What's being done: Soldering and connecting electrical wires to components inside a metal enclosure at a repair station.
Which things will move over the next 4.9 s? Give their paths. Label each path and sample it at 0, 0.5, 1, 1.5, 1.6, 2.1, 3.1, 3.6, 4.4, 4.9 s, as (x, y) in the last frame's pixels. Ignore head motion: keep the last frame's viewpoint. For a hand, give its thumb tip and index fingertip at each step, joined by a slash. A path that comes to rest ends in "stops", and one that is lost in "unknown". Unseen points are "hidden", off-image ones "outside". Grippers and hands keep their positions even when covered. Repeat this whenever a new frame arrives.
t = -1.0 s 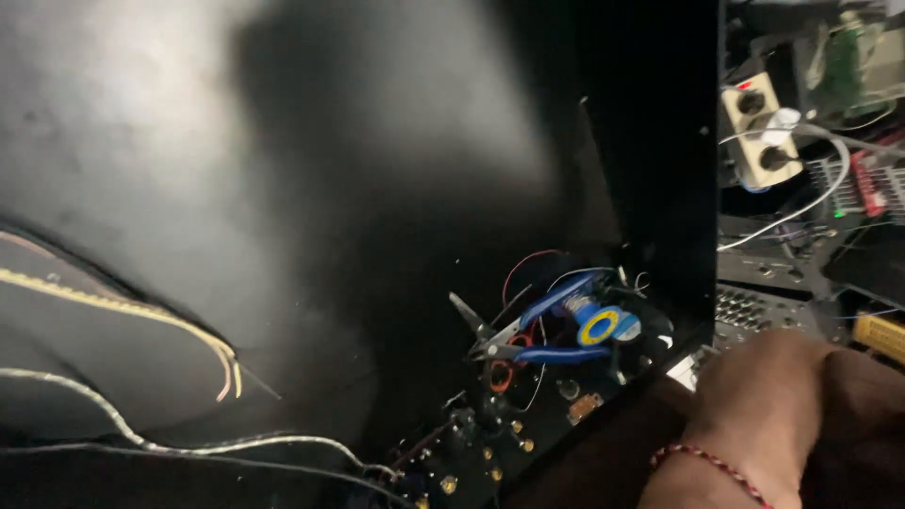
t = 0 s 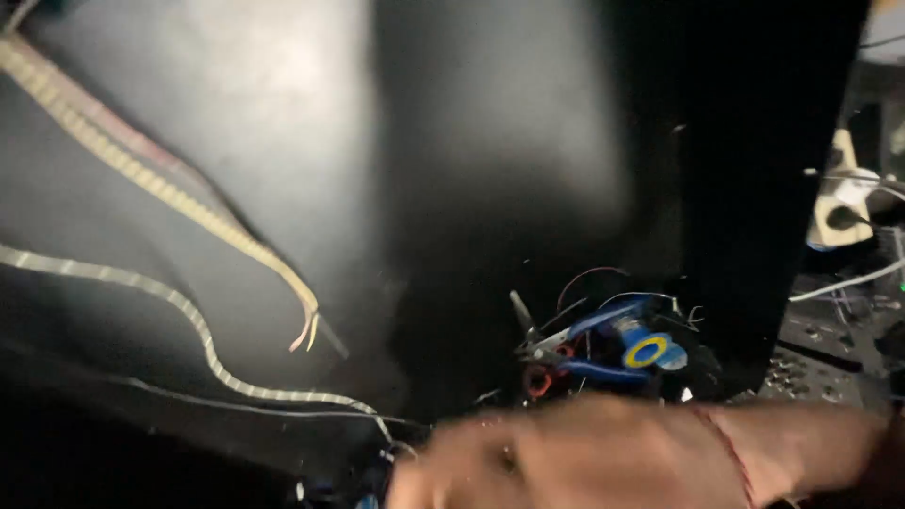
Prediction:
black cable with stripped end: (149, 387) (49, 411) (61, 415) (44, 420) (45, 426) (34, 429) (91, 429) (116, 396) (60, 459) (41, 450)
left hand: (446, 452)/(484, 442) (407, 418)/(424, 411) (426, 424)/(444, 427) (414, 425)/(431, 422) (413, 425)/(426, 416) (405, 440)/(422, 423) (420, 426)/(435, 420) (433, 427)/(447, 421) (422, 462)/(442, 442) (425, 450)/(443, 449)
right hand: outside (462, 388)/(439, 372) (445, 411)/(458, 421) (455, 382)/(449, 381) (459, 389)/(451, 382) (449, 429)/(433, 414) (445, 415)/(432, 411) (454, 407)/(444, 408) (468, 420)/(466, 414) (471, 429)/(474, 434)

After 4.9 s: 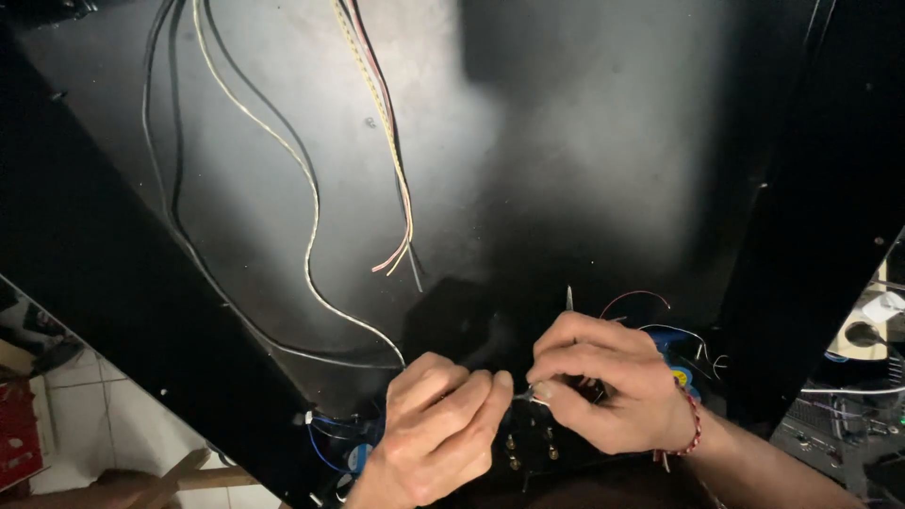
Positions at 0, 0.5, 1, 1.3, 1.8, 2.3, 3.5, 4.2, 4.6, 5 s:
black cable with stripped end: (198, 266) (199, 268) (200, 265) (223, 247) (243, 294) (225, 289) (147, 262) (163, 261) (158, 258) (164, 239)
blue-handled wire cutters: (662, 344) (662, 344) (662, 344) (662, 344) (662, 344) (603, 352) (545, 398) (543, 361) (542, 367) (548, 349)
left hand: (491, 377)/(508, 380) (496, 372)/(475, 411) (507, 359)/(506, 378) (520, 370)/(525, 383) (480, 351)/(487, 355) (474, 346)/(481, 345) (457, 374)/(453, 361) (461, 366)/(456, 349) (469, 368)/(474, 358) (473, 357)/(479, 347)
right hand: (533, 374)/(532, 380) (550, 354)/(545, 351) (530, 360)/(531, 358) (543, 356)/(538, 367) (639, 309)/(633, 308) (598, 379)/(621, 376) (547, 385)/(552, 371) (565, 345)/(554, 338) (521, 379)/(572, 360) (514, 360)/(586, 353)

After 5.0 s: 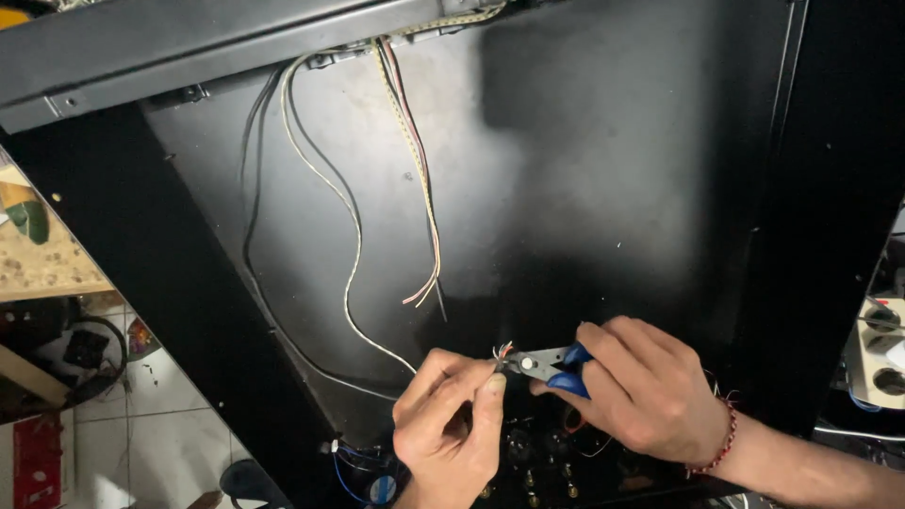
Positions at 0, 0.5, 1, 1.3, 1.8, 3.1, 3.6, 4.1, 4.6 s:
black cable with stripped end: (249, 269) (254, 278) (266, 283) (263, 284) (257, 277) (281, 277) (264, 280) (253, 290) (283, 286)
blue-handled wire cutters: (563, 368) (551, 386) (579, 371) (580, 381) (576, 392) (574, 390) (585, 378) (584, 409) (649, 352)
left hand: (497, 376)/(501, 368) (499, 372)/(505, 384) (509, 388)/(518, 384) (498, 379)/(512, 390) (512, 378)/(517, 380) (498, 374)/(499, 386) (493, 389)/(503, 397) (454, 389)/(481, 377) (509, 368)/(520, 375)
right hand: (533, 384)/(598, 378) (564, 371)/(595, 385) (576, 372)/(623, 373) (585, 365)/(617, 388) (552, 416)/(594, 436) (598, 387)/(620, 402) (583, 371)/(591, 353) (569, 471)/(597, 415) (524, 383)/(502, 373)

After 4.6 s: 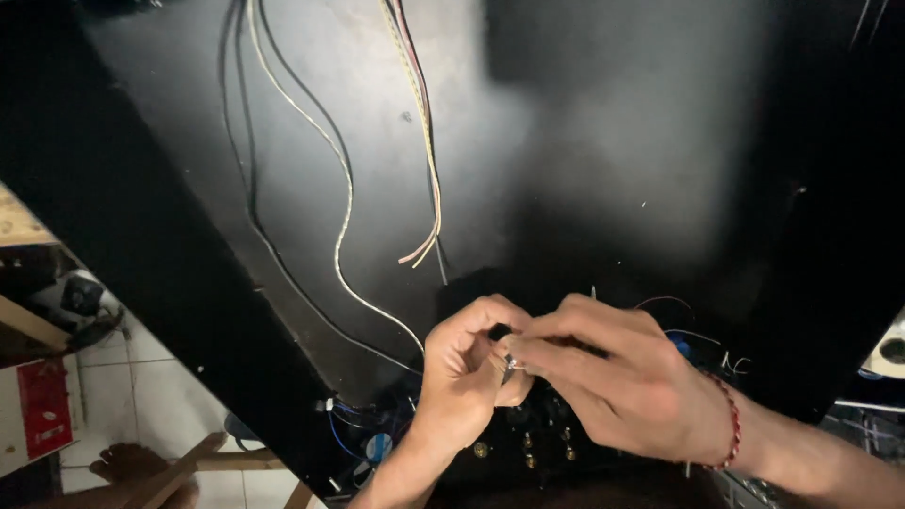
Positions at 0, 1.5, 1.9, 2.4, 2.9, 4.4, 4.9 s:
black cable with stripped end: (262, 240) (257, 237) (250, 221) (253, 227) (239, 220) (240, 228) (264, 225)
left hand: (517, 336)/(528, 342) (518, 323)/(527, 313) (527, 348)/(534, 332) (518, 354)/(530, 381) (510, 347)/(513, 350) (511, 347)/(521, 363) (517, 354)/(529, 360)
right hand: (534, 354)/(511, 344) (529, 360)/(527, 366) (546, 358)/(547, 368) (547, 359)/(561, 378) (594, 324)/(586, 324) (535, 371)/(542, 380) (533, 353)/(545, 355)

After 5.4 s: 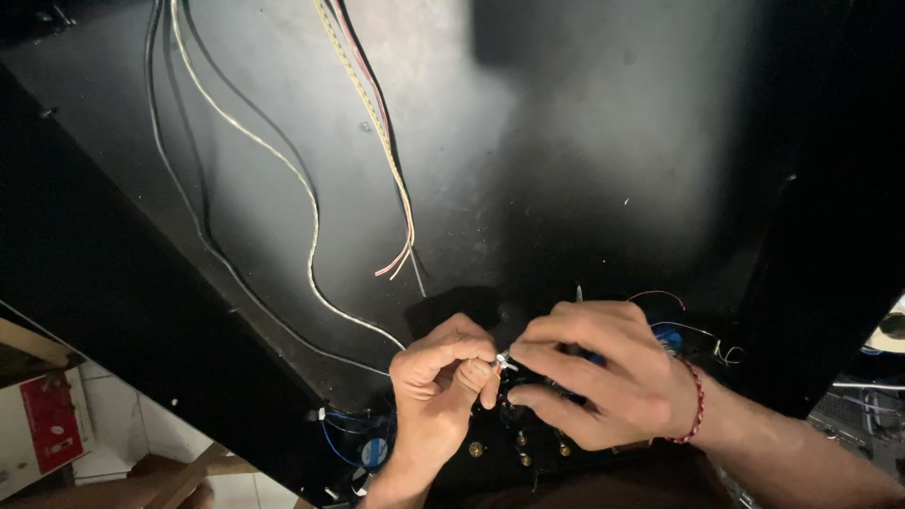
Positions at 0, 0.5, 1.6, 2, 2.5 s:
black cable with stripped end: (219, 257) (223, 261) (222, 263) (199, 265) (212, 265)
right hand: (509, 386)/(519, 353) (515, 354)/(516, 357) (520, 347)/(526, 355) (516, 351)/(518, 357) (527, 382)/(505, 365)

